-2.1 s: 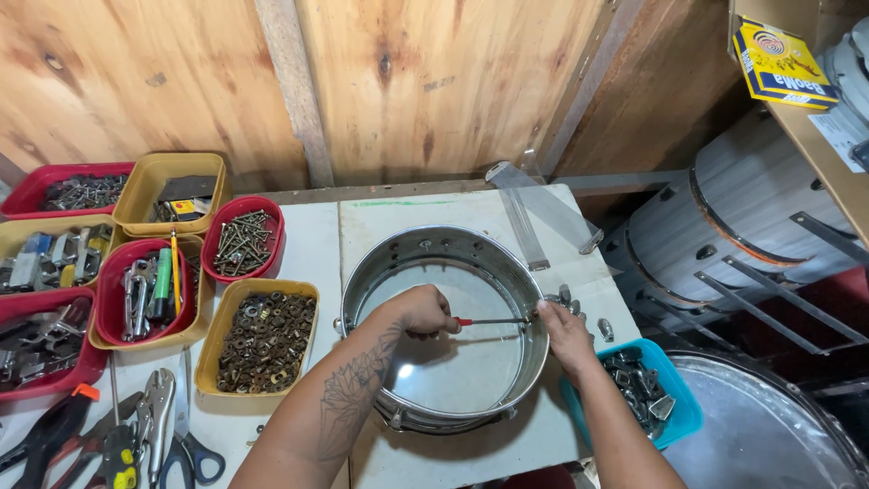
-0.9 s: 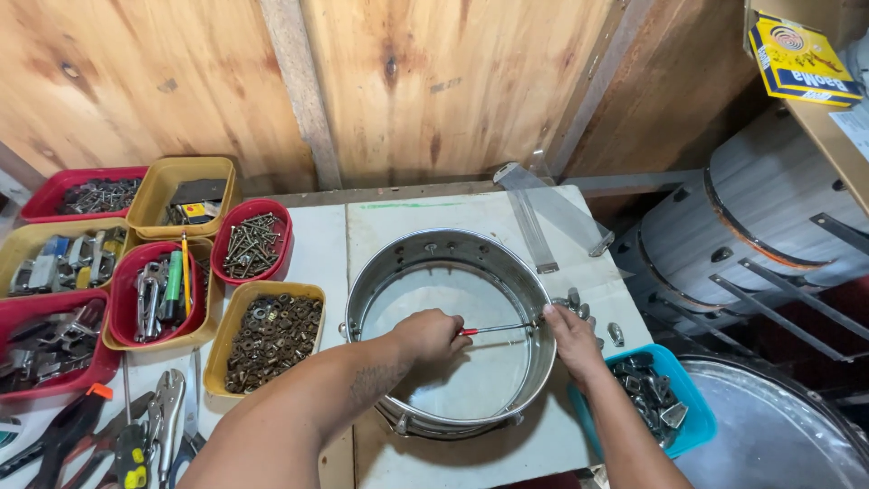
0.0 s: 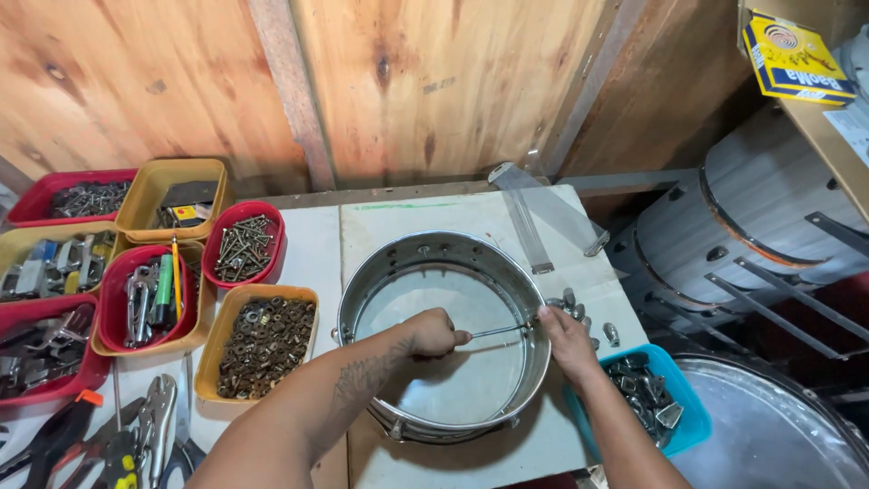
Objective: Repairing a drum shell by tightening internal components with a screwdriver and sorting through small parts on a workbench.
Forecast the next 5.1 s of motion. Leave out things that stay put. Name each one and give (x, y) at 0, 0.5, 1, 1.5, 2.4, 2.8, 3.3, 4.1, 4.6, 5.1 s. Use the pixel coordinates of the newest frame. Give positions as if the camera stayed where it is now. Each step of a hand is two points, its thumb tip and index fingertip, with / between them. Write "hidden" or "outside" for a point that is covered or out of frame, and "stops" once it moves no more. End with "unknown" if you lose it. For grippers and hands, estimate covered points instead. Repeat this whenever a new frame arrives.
chrome snare drum shell: (443, 336) (446, 337) (448, 337) (461, 331) (457, 330) (456, 333) (472, 346) (477, 321) (465, 348) (462, 357)
red-handled screwdriver: (470, 337) (469, 336) (470, 337) (362, 303) (95, 459) (90, 441) outside stops
left hand: (467, 337)/(448, 355) (470, 344)/(451, 354) (472, 347)/(454, 353) (353, 331)/(345, 319) outside/(77, 477) (60, 480)/(47, 468) outside/(327, 480) (369, 446)/(359, 429) (346, 429)/(335, 414) (234, 472)/(256, 435)
right hand: (538, 305)/(537, 308) (541, 308)/(542, 309) (544, 306)/(544, 307) (543, 304)/(544, 307) (434, 439)/(447, 401) (437, 419)/(451, 403) (542, 338)/(556, 326) (579, 385)/(572, 414) (508, 423)/(516, 405) outside/(500, 440)

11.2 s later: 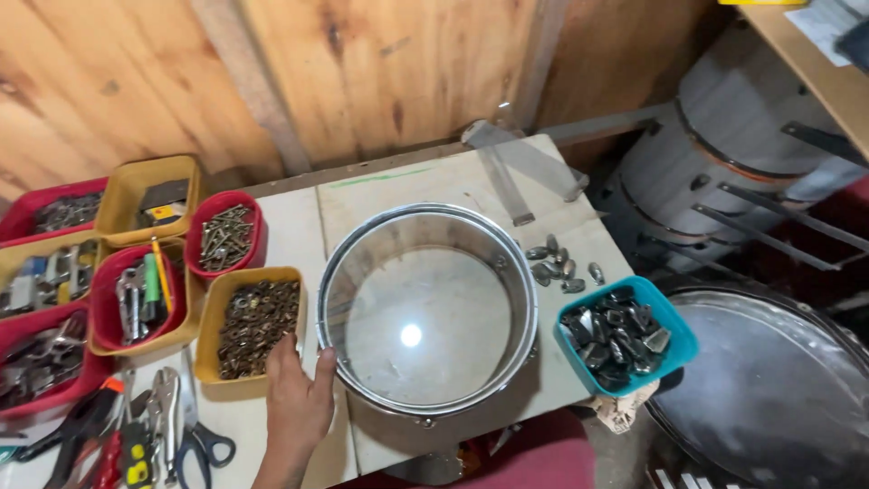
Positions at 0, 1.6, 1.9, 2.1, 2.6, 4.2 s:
beige cloth rag: (622, 407) hidden (690, 405) (611, 405) (306, 482) (289, 461)
left hand: (325, 349)/(287, 335) outside/(605, 420) (660, 413)/(693, 417) (584, 444)/(609, 406) (269, 455)/(272, 436) (293, 443)/(284, 403)

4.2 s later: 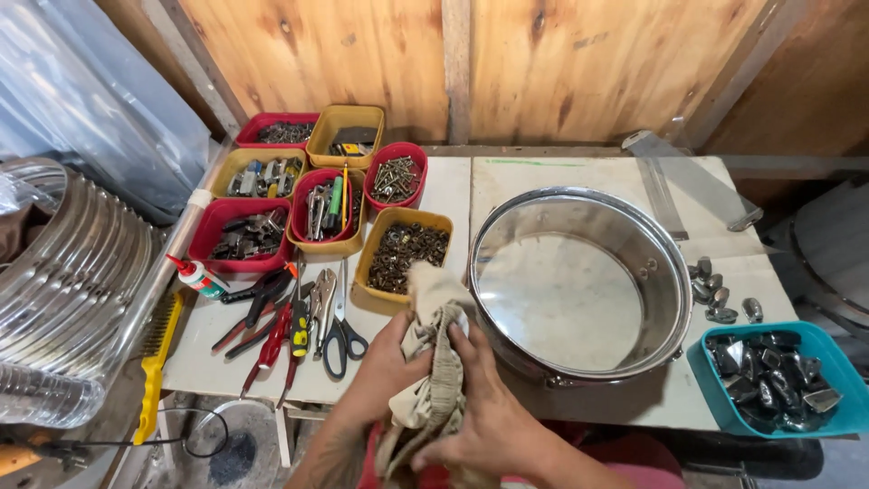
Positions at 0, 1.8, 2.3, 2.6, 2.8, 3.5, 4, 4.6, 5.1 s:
small white oil bottle with red nozzle: (198, 277) (198, 277) (198, 277) (198, 277) (198, 277) (192, 274) (350, 295) (440, 296) (448, 288)
left hand: (443, 350)/(436, 319) (326, 355)/(318, 346) (248, 334)/(238, 333) (281, 324)/(269, 317) (291, 339)/(277, 328) (217, 276)/(187, 275) (357, 311)/(350, 288) (419, 311)/(438, 277) (421, 298)/(452, 270)

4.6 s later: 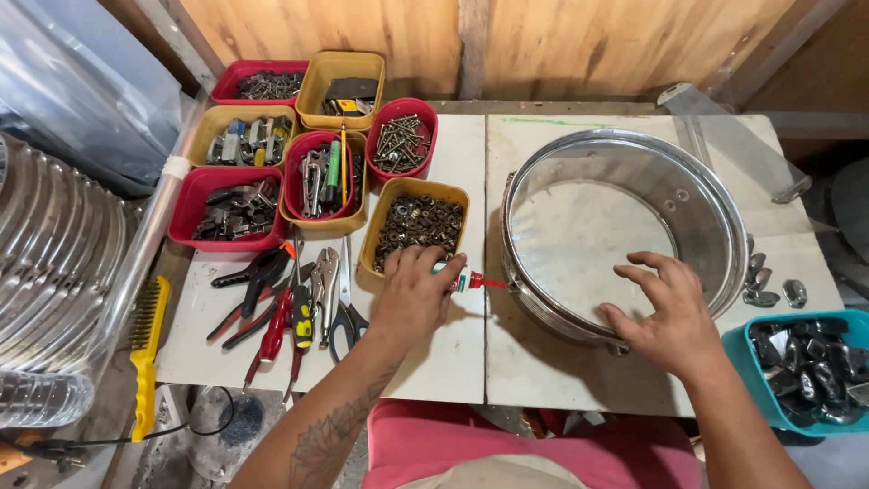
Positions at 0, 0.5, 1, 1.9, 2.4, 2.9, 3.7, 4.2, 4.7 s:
small white oil bottle with red nozzle: (462, 278) (472, 270) (473, 269) (474, 269) (467, 267) (227, 276) (173, 293) stops
left hand: (439, 295)/(459, 257) (441, 281)/(475, 250) (446, 277)/(476, 250) (446, 275)/(478, 249) (444, 286)/(471, 249) (256, 275)/(216, 264) (293, 261)/(277, 258) (432, 275)/(411, 264) (341, 207)/(349, 208)
right hand: (606, 312)/(618, 270) (608, 309)/(619, 270) (608, 308)/(621, 270) (609, 306)/(621, 270) (610, 306)/(623, 270) (616, 303)/(629, 269) (632, 286)/(644, 260) (621, 293)/(634, 268) (623, 291)/(635, 266)

